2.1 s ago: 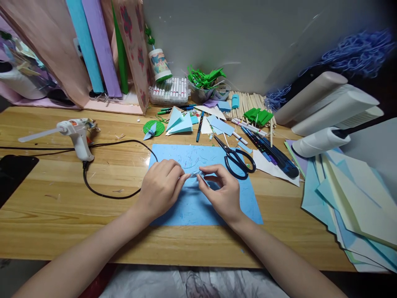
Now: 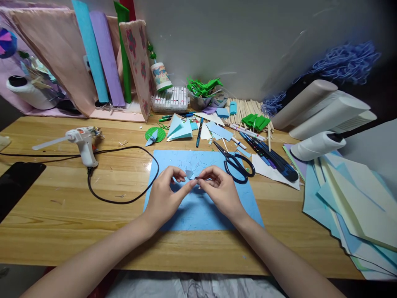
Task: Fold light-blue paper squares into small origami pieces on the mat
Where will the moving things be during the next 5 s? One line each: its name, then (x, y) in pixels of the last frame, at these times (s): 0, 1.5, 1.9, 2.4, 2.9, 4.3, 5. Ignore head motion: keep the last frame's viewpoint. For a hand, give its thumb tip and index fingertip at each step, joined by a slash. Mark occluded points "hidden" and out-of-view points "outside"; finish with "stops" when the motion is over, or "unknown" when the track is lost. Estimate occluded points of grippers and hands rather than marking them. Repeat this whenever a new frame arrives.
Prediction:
small folded blue origami piece: (190, 175) (188, 193) (188, 196) (188, 197) (190, 197) (190, 193) (193, 185)
left hand: (193, 181)/(187, 179) (196, 186)/(195, 188) (196, 190)/(196, 193) (197, 187)/(193, 190) (197, 190)/(195, 193) (192, 187)/(197, 183) (193, 189)/(192, 195)
right hand: (196, 179)/(200, 179) (199, 187)/(195, 183) (197, 187)/(195, 187) (201, 188)/(197, 188) (203, 190)/(196, 189) (200, 182)/(198, 185) (203, 181)/(200, 187)

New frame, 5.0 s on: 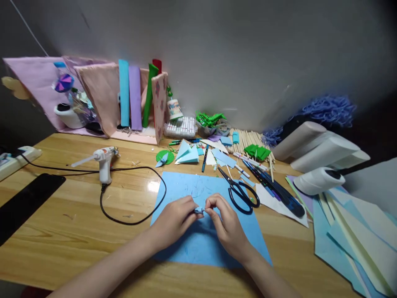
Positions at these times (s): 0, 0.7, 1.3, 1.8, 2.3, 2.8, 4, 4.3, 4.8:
small folded blue origami piece: (199, 210) (173, 162) (168, 167) stops
light-blue paper square: (188, 153) (188, 153) (188, 153) (184, 146) (185, 162) (187, 169) stops
black smartphone: (28, 205) (28, 205) (28, 205) (28, 205) (28, 205) (42, 196) (44, 221) stops
left hand: (200, 215)/(198, 221) (162, 175)/(166, 173) (164, 179)/(169, 178) (169, 182)/(174, 181) (111, 201)/(117, 198) (39, 206)/(16, 192) outside stops
right hand: (210, 208)/(207, 213) (177, 157)/(177, 160) (186, 153)/(186, 152) (186, 145)/(188, 143) (189, 158)/(189, 154) (143, 197)/(136, 187) (32, 236)/(10, 230) (24, 247)/(1, 241) (21, 251)/outside

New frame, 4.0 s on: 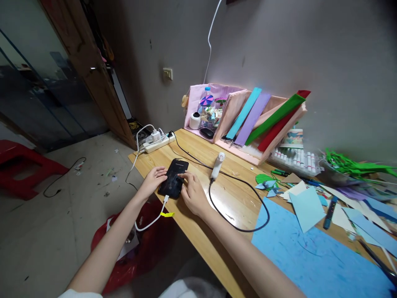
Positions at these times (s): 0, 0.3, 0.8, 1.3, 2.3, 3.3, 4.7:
left hand: (169, 176)/(166, 168) (169, 176)/(166, 169) (169, 175)/(166, 168) (169, 174)/(166, 168) (173, 163)/(178, 156) stops
right hand: (185, 186)/(179, 176) (181, 189)/(175, 179) (182, 191)/(174, 184) (180, 190)/(174, 179) (192, 181)/(189, 174) (190, 184)/(184, 176) (186, 177)/(182, 168)

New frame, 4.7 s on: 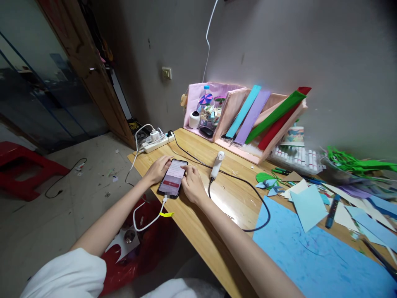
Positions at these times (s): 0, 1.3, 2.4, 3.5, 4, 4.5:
left hand: (171, 163)/(175, 157) (172, 163)/(176, 158) (173, 163)/(178, 158) (163, 160)/(171, 160) stops
right hand: (185, 177)/(181, 168) (191, 176)/(185, 173) (191, 176)/(186, 172) (186, 177)/(182, 168) (187, 177)/(183, 170) (188, 180)/(183, 179)

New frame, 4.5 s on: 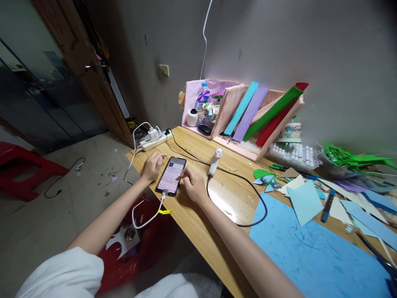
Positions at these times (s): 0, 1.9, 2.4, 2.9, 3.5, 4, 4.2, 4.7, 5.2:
light-blue paper square: (305, 203) (305, 203) (305, 203) (305, 203) (312, 195) (322, 211) (351, 247) (323, 258) (333, 260)
black smartphone: (171, 176) (168, 168) (169, 161) (173, 155) stops
left hand: (162, 157)/(168, 157) (166, 183)/(161, 160) (166, 174)/(160, 153) (219, 180)/(228, 176) (329, 214)/(315, 191) (315, 211)/(312, 212) (340, 243)/(342, 243) (353, 252)/(347, 252) (363, 267)/(349, 251)

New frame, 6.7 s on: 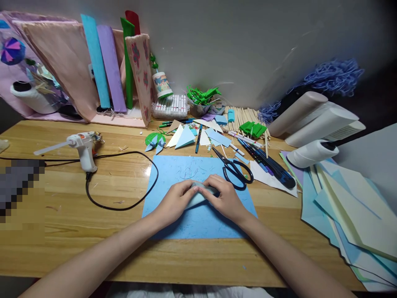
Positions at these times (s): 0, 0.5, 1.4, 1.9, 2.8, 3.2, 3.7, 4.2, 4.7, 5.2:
light-blue paper square: (197, 198) (196, 198) (197, 199) (200, 189) (206, 192) (206, 193) (205, 194) (204, 189) (200, 197) (193, 189)
left hand: (200, 187)/(202, 195) (198, 186)/(199, 197) (198, 186)/(194, 199) (194, 182)/(196, 192) (198, 186)/(200, 193) (200, 186)/(200, 198) (199, 188)/(199, 200) (198, 184)/(197, 196) (202, 188)/(196, 187) (194, 176)/(188, 183)
right hand: (200, 188)/(204, 193) (200, 189)/(200, 193) (200, 190)/(203, 195) (200, 189)/(207, 187) (217, 174)/(208, 176) (214, 174)/(209, 174) (212, 174)/(214, 188) (203, 182)/(202, 186) (196, 193)/(206, 201) (201, 188)/(203, 194)

